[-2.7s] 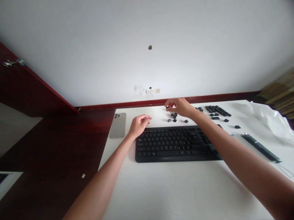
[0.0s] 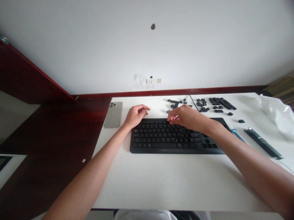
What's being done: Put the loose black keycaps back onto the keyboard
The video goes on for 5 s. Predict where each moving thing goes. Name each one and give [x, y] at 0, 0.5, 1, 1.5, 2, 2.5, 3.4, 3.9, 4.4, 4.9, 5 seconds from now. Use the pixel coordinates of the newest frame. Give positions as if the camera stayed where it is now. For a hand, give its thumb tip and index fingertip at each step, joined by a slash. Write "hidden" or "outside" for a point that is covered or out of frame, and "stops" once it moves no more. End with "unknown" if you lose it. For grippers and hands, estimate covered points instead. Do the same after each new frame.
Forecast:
small black keycap: [169, 100] [169, 100] [169, 100] [169, 100] [168, 98] [155, 105] [172, 118] [176, 119] [175, 120] stops
right hand: [171, 121]/[169, 123] [178, 121]/[173, 128] [179, 123]/[173, 128] [173, 106]/[169, 108] [167, 101]/[167, 98] [156, 105]/[155, 104] [175, 117]/[172, 119] [180, 118]/[176, 121] [177, 120]/[175, 121] [176, 122]/[173, 124] [176, 122]/[173, 123]

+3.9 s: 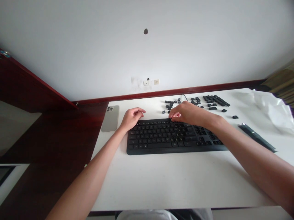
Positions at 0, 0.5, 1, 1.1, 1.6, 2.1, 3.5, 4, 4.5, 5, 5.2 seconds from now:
right hand: [173, 118]/[170, 120] [171, 120]/[169, 121] [170, 122]/[167, 124] [170, 122]/[167, 124] [170, 121]/[167, 124] [170, 122]/[168, 124] [168, 121]/[169, 121] [169, 121]/[168, 122] [172, 98]/[172, 99] [166, 103]/[166, 102] [166, 103]/[165, 102]

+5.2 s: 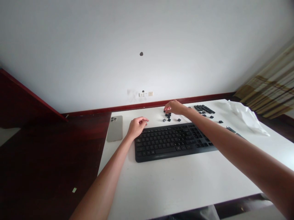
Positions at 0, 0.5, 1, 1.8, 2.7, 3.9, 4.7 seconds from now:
small black keycap: [165, 111] [165, 114] [168, 135] [177, 124] [174, 127] stops
right hand: [166, 112]/[165, 112] [167, 114]/[166, 114] [169, 137]/[165, 135] [179, 124]/[176, 124] [176, 128]/[173, 127] [176, 127]/[173, 128] [177, 127]/[175, 131]

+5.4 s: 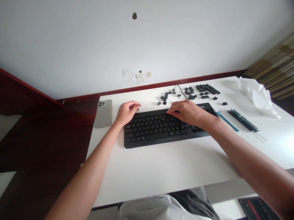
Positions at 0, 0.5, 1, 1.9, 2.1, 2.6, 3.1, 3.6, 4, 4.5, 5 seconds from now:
small black keycap: [167, 112] [167, 113] [161, 119] [171, 109] [171, 110] stops
right hand: [171, 112]/[168, 115] [172, 111]/[167, 114] [164, 120]/[160, 120] [174, 110]/[169, 111] [174, 110]/[169, 111] [173, 110]/[168, 112] [174, 110]/[168, 112] [174, 110]/[169, 111] [174, 110]/[169, 111] [174, 111]/[168, 112] [176, 109]/[171, 114]

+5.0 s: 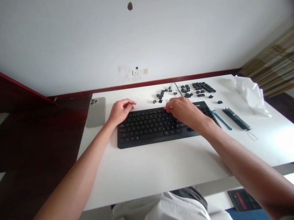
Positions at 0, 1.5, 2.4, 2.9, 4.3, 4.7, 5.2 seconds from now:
small black keycap: [163, 91] [162, 88] [174, 105] [171, 108] [170, 109] hidden hidden
right hand: [172, 108]/[167, 112] [166, 89]/[161, 88] [178, 106]/[175, 108] [174, 109]/[171, 108] [174, 112]/[171, 115] [174, 110]/[168, 112] [168, 111]/[162, 112]

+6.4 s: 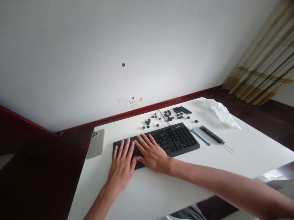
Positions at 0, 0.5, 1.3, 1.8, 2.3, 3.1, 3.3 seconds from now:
small black keycap: hidden hidden hidden [165, 113] [165, 115] [166, 130] [167, 135]
left hand: [134, 158]/[134, 143] [142, 168]/[135, 143] [135, 168]/[137, 138] [134, 170]/[136, 139] [135, 155]/[134, 135] [132, 149]/[135, 138] [135, 150]/[139, 141]
right hand: [136, 161]/[134, 142] [163, 115]/[159, 110] [185, 127]/[182, 126] [168, 112]/[166, 112] [166, 116]/[165, 114] [166, 131]/[166, 131] [168, 136]/[167, 137]

